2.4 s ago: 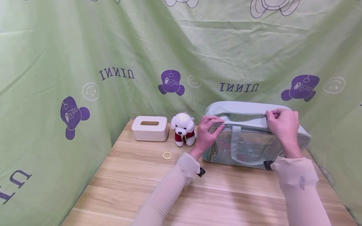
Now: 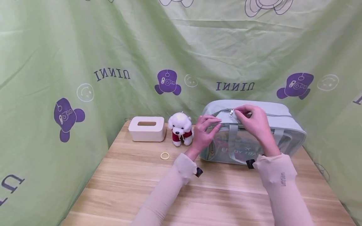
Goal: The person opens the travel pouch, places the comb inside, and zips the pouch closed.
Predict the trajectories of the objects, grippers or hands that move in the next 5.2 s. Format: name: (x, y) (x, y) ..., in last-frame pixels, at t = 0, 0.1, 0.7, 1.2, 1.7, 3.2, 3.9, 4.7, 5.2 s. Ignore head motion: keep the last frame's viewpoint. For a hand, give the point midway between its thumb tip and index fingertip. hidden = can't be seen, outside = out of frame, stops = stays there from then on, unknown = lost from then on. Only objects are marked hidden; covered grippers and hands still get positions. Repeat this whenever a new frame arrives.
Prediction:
left hand: (221, 123) (222, 121) (232, 112) (234, 113) (232, 114) (229, 113) (230, 112) (229, 112) (225, 108)
right hand: (236, 111) (239, 112) (245, 124) (245, 124) stops

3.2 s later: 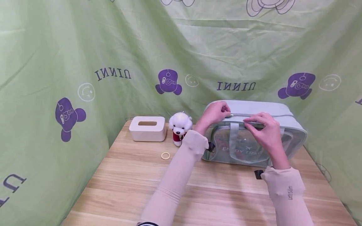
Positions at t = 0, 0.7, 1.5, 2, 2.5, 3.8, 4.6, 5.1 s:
left hand: (230, 113) (231, 112) (230, 112) (226, 108) (223, 106) (208, 109) (199, 115) (197, 119)

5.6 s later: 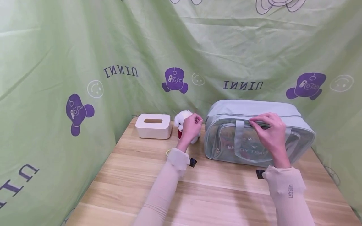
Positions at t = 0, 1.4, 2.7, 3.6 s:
left hand: (202, 121) (205, 130) (206, 130) (205, 127)

